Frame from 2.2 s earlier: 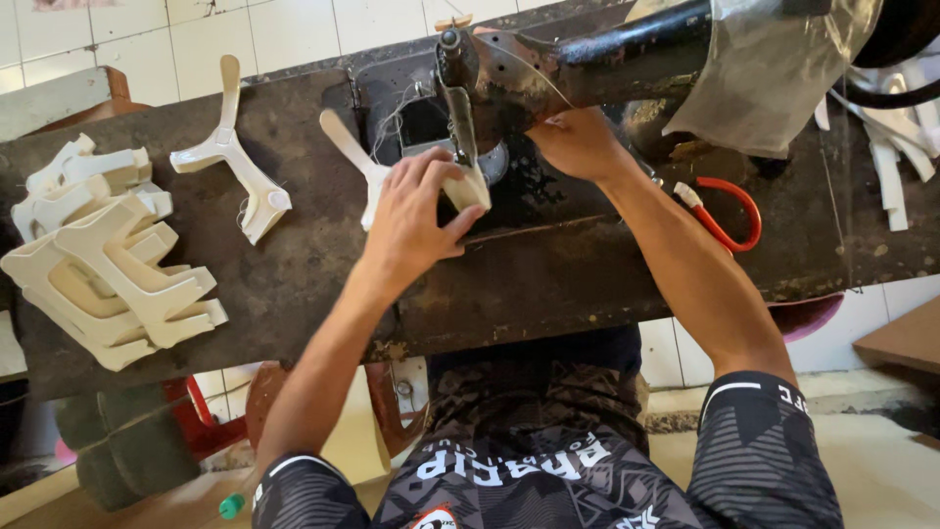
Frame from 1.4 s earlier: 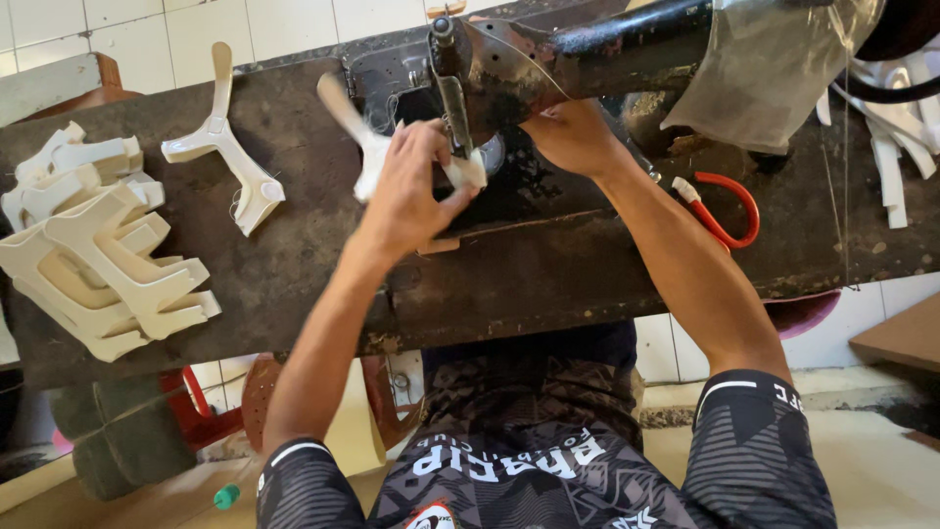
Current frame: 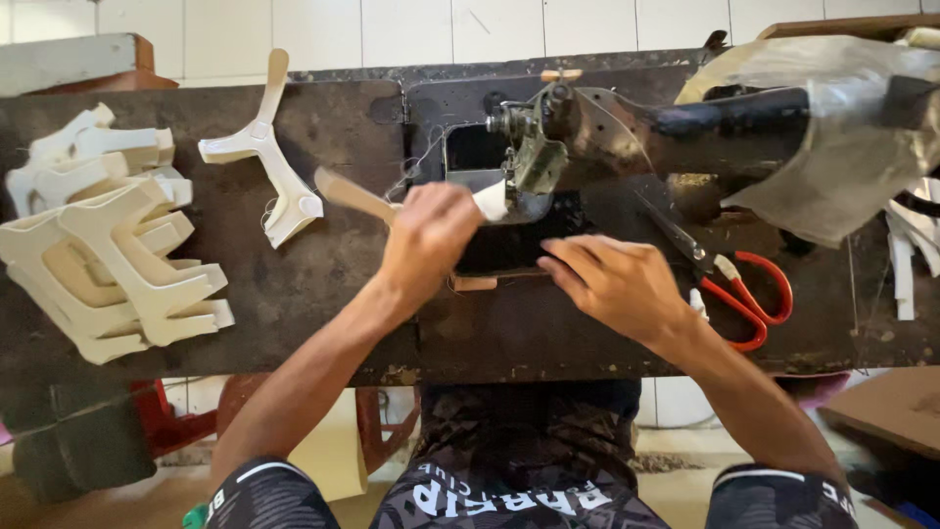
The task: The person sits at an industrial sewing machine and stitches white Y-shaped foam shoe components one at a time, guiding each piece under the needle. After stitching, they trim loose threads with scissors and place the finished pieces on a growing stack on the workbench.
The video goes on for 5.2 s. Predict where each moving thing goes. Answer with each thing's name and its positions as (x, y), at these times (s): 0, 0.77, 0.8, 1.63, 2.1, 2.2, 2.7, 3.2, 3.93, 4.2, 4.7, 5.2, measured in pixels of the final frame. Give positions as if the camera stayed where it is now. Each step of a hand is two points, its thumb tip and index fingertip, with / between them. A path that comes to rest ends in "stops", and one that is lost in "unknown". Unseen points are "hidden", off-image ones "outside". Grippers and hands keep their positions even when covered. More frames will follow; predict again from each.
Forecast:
white Y-shaped foam shoe piece: (441, 209) (445, 175) (445, 175) (437, 176) stops
white Y-shaped foam shoe piece: (117, 264) (117, 264) (117, 264) (117, 264) (117, 264) (145, 250) (453, 353) (545, 330) (494, 287) (501, 307) (546, 289) (558, 263)
left hand: (472, 218)/(474, 204) (471, 174)/(458, 147) (472, 173)/(461, 149) (495, 209)/(491, 186) (271, 226)/(256, 221) (190, 194)/(144, 185) (453, 278)/(434, 242) (508, 290)/(528, 281) (518, 276)/(517, 255) (499, 253)/(500, 247) (526, 277)/(518, 237) (504, 248)/(502, 229)
right hand: (551, 265)/(556, 251) (538, 247)/(539, 230) (538, 246)/(539, 229) (533, 227)/(539, 204) (535, 239)/(538, 208) (535, 239)/(538, 208) (490, 297)/(494, 246) (528, 254)/(521, 254) (529, 267)/(526, 248) (532, 272)/(517, 258) (542, 278)/(535, 259) (534, 225)/(552, 204)

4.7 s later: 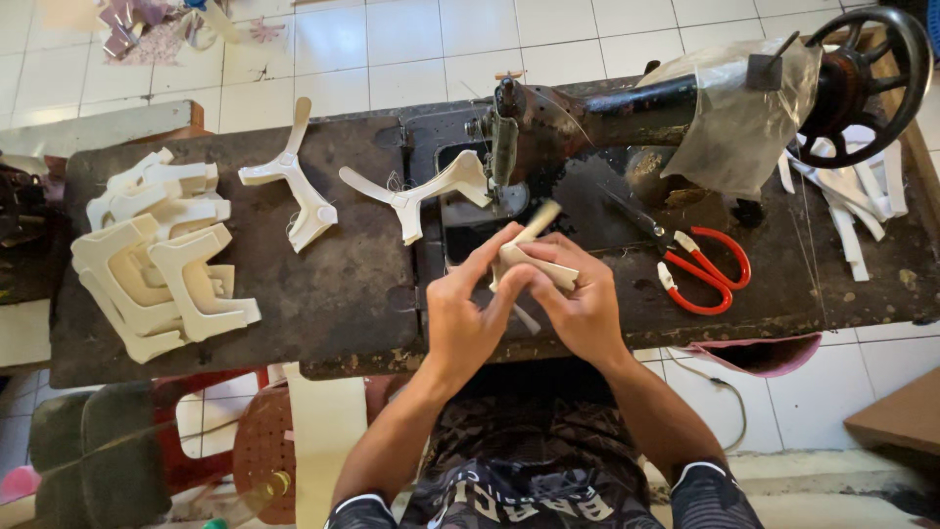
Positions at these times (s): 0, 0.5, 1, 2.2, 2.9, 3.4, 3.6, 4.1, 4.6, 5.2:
white Y-shaped foam shoe piece: (429, 188) (429, 188) (429, 188) (429, 188) (429, 188) (429, 188) (424, 140) (421, 143) (393, 89) (352, 110)
white Y-shaped foam shoe piece: (526, 264) (541, 257) (536, 259) (531, 234) (530, 224) stops
red-handled scissors: (665, 241) (665, 241) (665, 241) (665, 241) (665, 241) (649, 276) (594, 231) (579, 216) (639, 237) (607, 299)
left hand: (511, 264)/(502, 231) (495, 253)/(492, 238) (495, 275)/(505, 254) (492, 251)/(491, 239) (489, 239)/(488, 227) (459, 194)/(457, 177) (469, 148)/(464, 140) (470, 131)/(463, 122) (380, 38)/(401, 59) (330, 76)/(347, 82)
right hand: (528, 270)/(521, 256) (521, 232)/(536, 215) (517, 245)/(510, 218) (518, 161)/(524, 106) (670, 248)/(693, 219) (616, 278)/(641, 248) (566, 250)/(611, 235) (562, 238)/(606, 216) (617, 246)/(655, 225) (600, 314)/(582, 303)

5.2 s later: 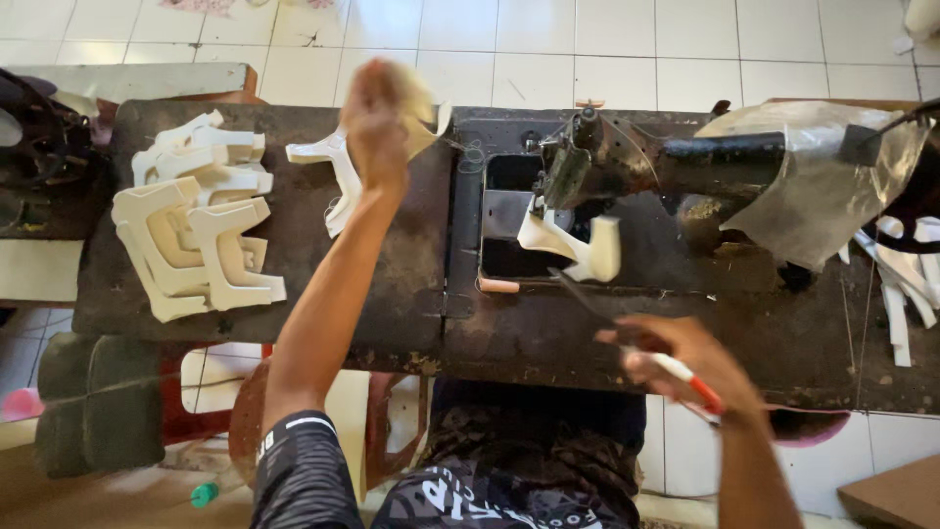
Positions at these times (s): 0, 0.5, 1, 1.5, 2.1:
white Y-shaped foam shoe piece: (411, 106) (390, 131) (275, 135) (334, 185) (356, 170)
red-handled scissors: (634, 341) (485, 218) (500, 222) (511, 268) (567, 299)
left hand: (391, 63)/(406, 71) (360, 112)/(388, 112) (252, 135)/(281, 124) (355, 185)/(348, 160) (329, 157)/(336, 106)
right hand: (622, 351)/(603, 334) (506, 181)/(467, 228) (531, 191)/(484, 232) (530, 248)/(493, 274) (577, 302)/(546, 304)

